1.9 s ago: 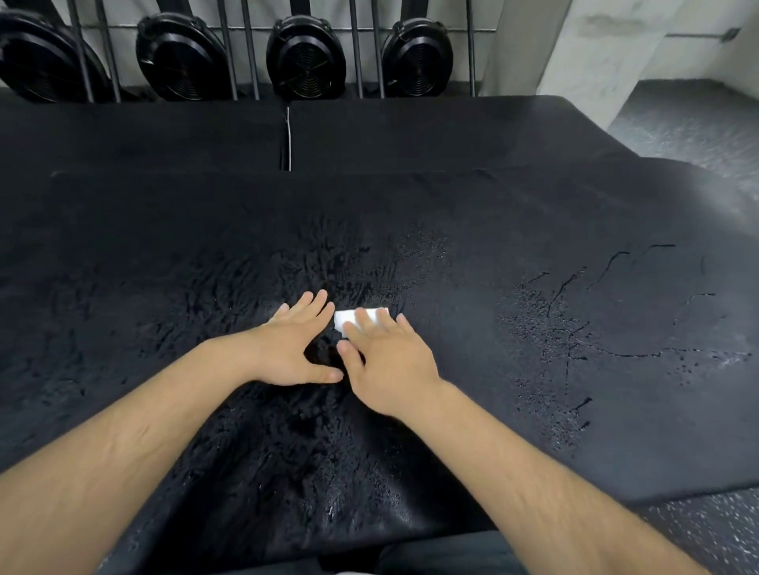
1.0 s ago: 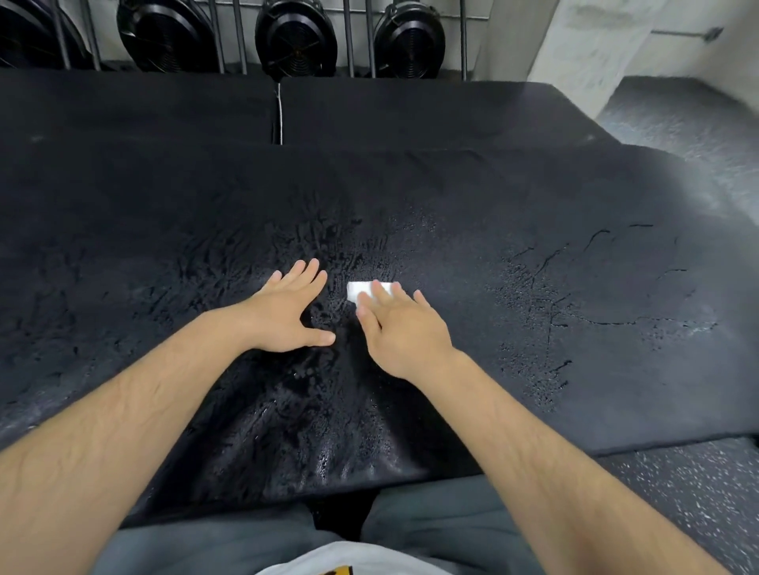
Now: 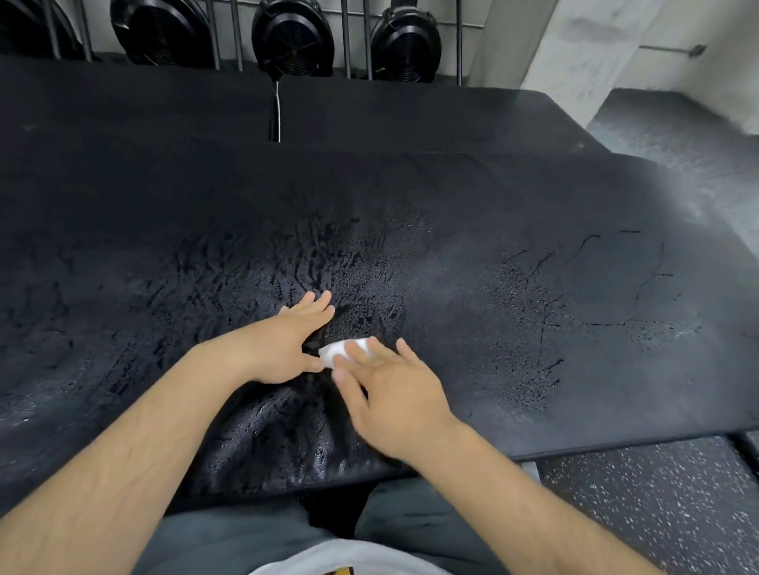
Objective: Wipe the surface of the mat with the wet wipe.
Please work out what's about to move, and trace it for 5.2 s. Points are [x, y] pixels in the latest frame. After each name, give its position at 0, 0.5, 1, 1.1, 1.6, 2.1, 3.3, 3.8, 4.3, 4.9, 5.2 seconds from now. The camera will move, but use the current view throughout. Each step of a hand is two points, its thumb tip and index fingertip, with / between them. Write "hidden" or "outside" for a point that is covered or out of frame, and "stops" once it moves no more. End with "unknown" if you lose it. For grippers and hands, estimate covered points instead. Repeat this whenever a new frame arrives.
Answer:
white wet wipe: [345, 352] [343, 351] [352, 318] [347, 349] [351, 382] [385, 418] [422, 419] [402, 430] [385, 413] [398, 360] [379, 318]
black exercise mat: [320, 273] [320, 273] [320, 273] [320, 273] [320, 273] [320, 273] [320, 273] [305, 275] [303, 278] [307, 268] [307, 268]
left hand: [321, 364]/[332, 303] [314, 382]/[327, 323] [308, 386]/[319, 327] [309, 388]/[322, 329] [307, 398]/[331, 348] [304, 400]/[326, 350] [390, 495]/[410, 389] [312, 460]/[378, 411] [346, 415]/[370, 372] [353, 360]/[358, 305] [351, 357]/[360, 305]
right hand: [344, 366]/[331, 356] [334, 380]/[329, 358] [337, 345]/[344, 317] [326, 380]/[337, 359] [355, 416]/[349, 389] [395, 432]/[373, 436] [424, 461]/[416, 429] [404, 472]/[405, 446] [358, 456]/[381, 437] [363, 396]/[394, 390] [353, 351]/[373, 337]

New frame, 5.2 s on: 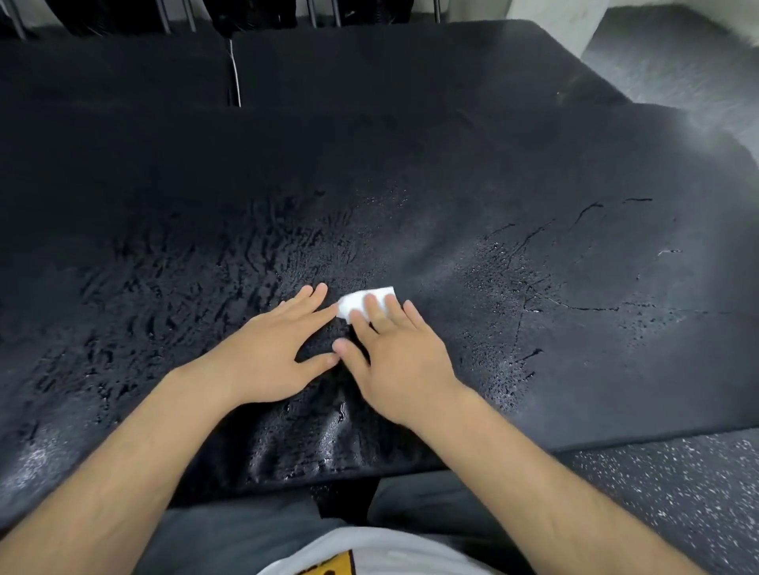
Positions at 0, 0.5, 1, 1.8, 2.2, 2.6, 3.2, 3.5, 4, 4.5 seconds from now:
white wet wipe: [366, 303] [379, 310] [393, 298] [360, 253] [381, 251] [382, 240] [361, 233] [367, 212] [392, 216] [358, 172]
left hand: [340, 351]/[344, 292] [350, 315]/[340, 244] [345, 304]/[345, 230] [338, 304]/[331, 221] [351, 285]/[336, 202] [349, 285]/[334, 201] [339, 279]/[328, 203] [346, 285]/[328, 205] [364, 263]/[341, 186] [370, 261]/[344, 182]
right hand: [340, 345]/[363, 323] [342, 348]/[369, 314] [349, 335]/[383, 295] [338, 275]/[353, 260] [354, 266]/[375, 251] [356, 261]/[375, 241] [334, 250]/[350, 242] [343, 233]/[357, 222] [367, 233]/[382, 222] [349, 187]/[352, 178]

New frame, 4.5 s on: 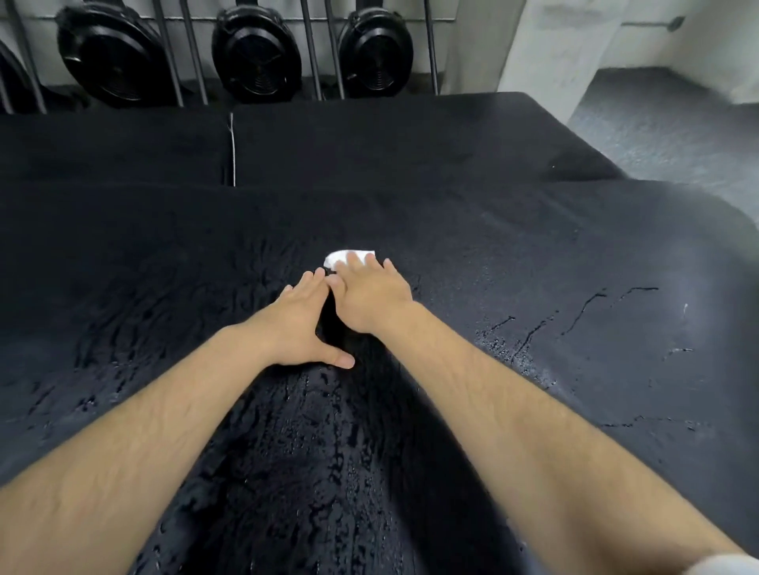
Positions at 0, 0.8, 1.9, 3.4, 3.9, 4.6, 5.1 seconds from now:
white wet wipe: [349, 260] [378, 251] [356, 246] [354, 197] [361, 207] [370, 222] [417, 230]
left hand: [357, 364]/[333, 271] [345, 320]/[332, 251] [341, 320]/[332, 245] [341, 322]/[323, 231] [350, 315]/[343, 233] [349, 316]/[344, 236] [356, 315]/[365, 249]
right hand: [339, 277]/[343, 262] [371, 269]/[371, 255] [355, 259]/[351, 255] [338, 208]/[344, 214] [362, 222]/[365, 202] [367, 241]/[373, 220] [412, 247]/[422, 225]

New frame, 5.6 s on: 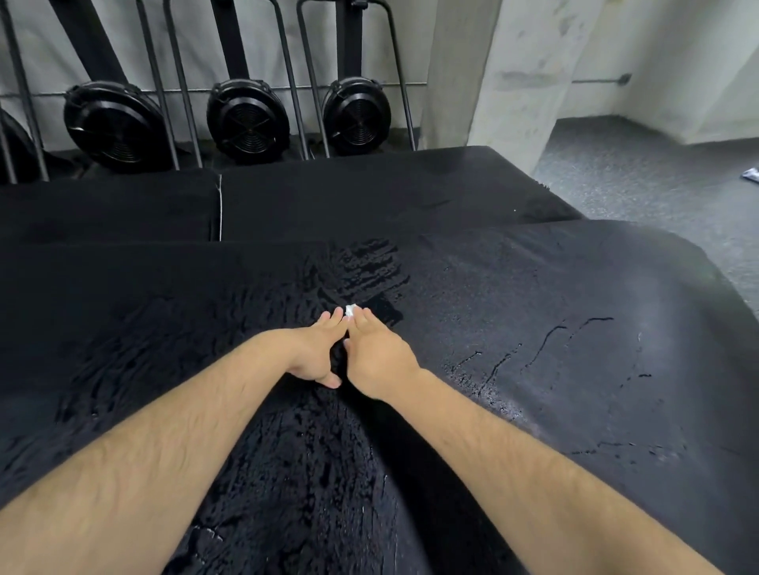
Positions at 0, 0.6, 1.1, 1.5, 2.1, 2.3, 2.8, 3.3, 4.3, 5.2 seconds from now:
white wet wipe: [351, 311] [403, 299] [342, 364] [350, 375] [375, 379] [385, 389] [394, 406] [369, 442] [367, 452] [363, 534]
left hand: [335, 384]/[344, 313] [337, 381]/[345, 313] [335, 410]/[333, 341] [338, 411]/[333, 344] [345, 421]/[345, 362] [346, 419]/[348, 361] [344, 425]/[355, 373] [343, 433]/[355, 383] [338, 460]/[351, 411] [324, 519]/[342, 460]
right hand: [353, 338]/[354, 306] [399, 317]/[411, 294] [344, 392]/[343, 360] [348, 407]/[353, 370] [372, 410]/[374, 373] [391, 418]/[388, 381] [388, 441]/[386, 395] [372, 485]/[372, 435] [349, 518]/[369, 445] outside/[370, 521]

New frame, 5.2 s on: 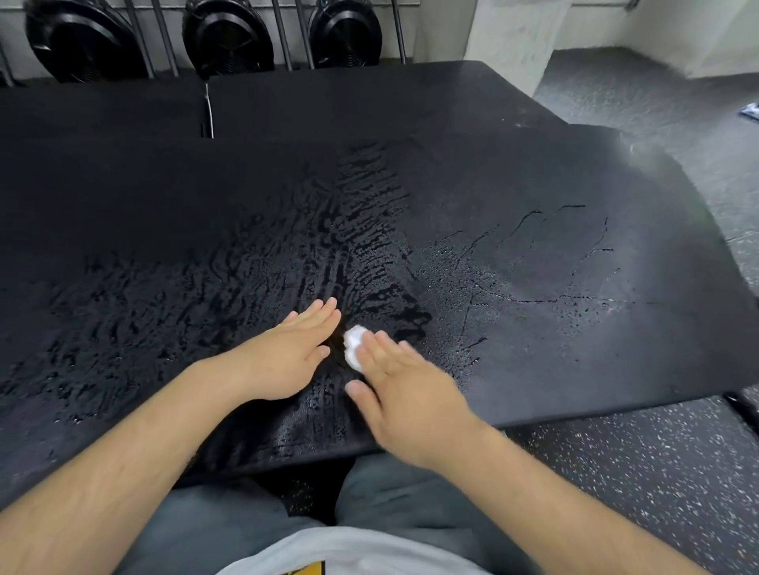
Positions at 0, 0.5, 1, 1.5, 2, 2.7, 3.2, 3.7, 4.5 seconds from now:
white wet wipe: [357, 346] [376, 386] [302, 414] [486, 381] [461, 369] [355, 284] [340, 367] [335, 391] [359, 327]
black exercise mat: [241, 263] [241, 263] [241, 263] [241, 263] [235, 258] [213, 193] [192, 250] [188, 258] [203, 253]
left hand: [325, 343]/[339, 305] [310, 368]/[327, 328] [297, 365]/[325, 331] [393, 470]/[432, 389] [347, 417]/[422, 382] [247, 321]/[310, 290] [264, 412]/[317, 371] [308, 424]/[336, 368] [338, 423]/[353, 381]
right hand: [358, 382]/[364, 345] [384, 428]/[370, 382] [316, 455]/[311, 417] [506, 441]/[490, 386] [522, 398]/[474, 371] [410, 303]/[363, 282] [352, 408]/[339, 369] [344, 408]/[328, 397] [385, 336]/[367, 342]

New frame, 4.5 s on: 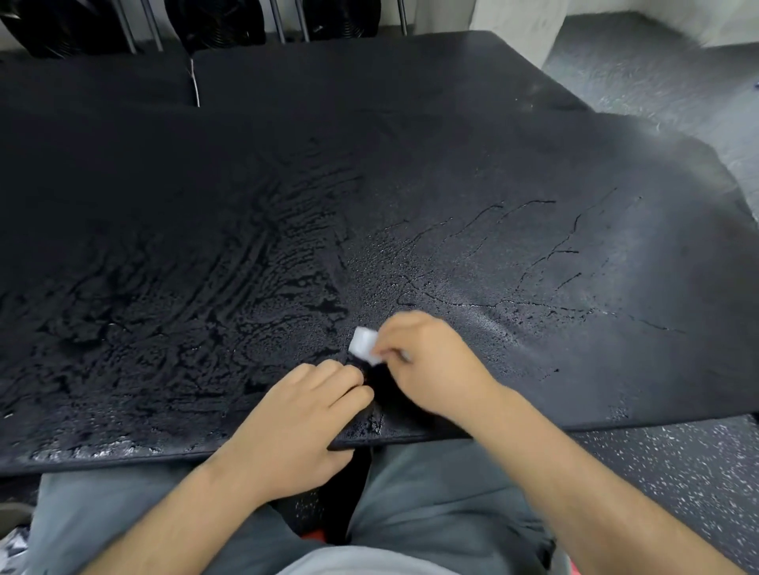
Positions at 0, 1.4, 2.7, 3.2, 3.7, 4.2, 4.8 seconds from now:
white wet wipe: [368, 345] [339, 327] [345, 247] [378, 265] [418, 217] [373, 215] [385, 215]
left hand: [348, 452]/[362, 405] [324, 332]/[328, 258] [320, 333]/[321, 238] [323, 334]/[331, 238] [348, 295]/[342, 216] [350, 295]/[332, 214] [350, 293]/[334, 214]
right hand: [396, 355]/[376, 362] [368, 335]/[347, 343] [326, 272]/[332, 257] [361, 291]/[368, 287] [410, 235]/[413, 227] [354, 238]/[360, 228] [380, 232]/[391, 221]

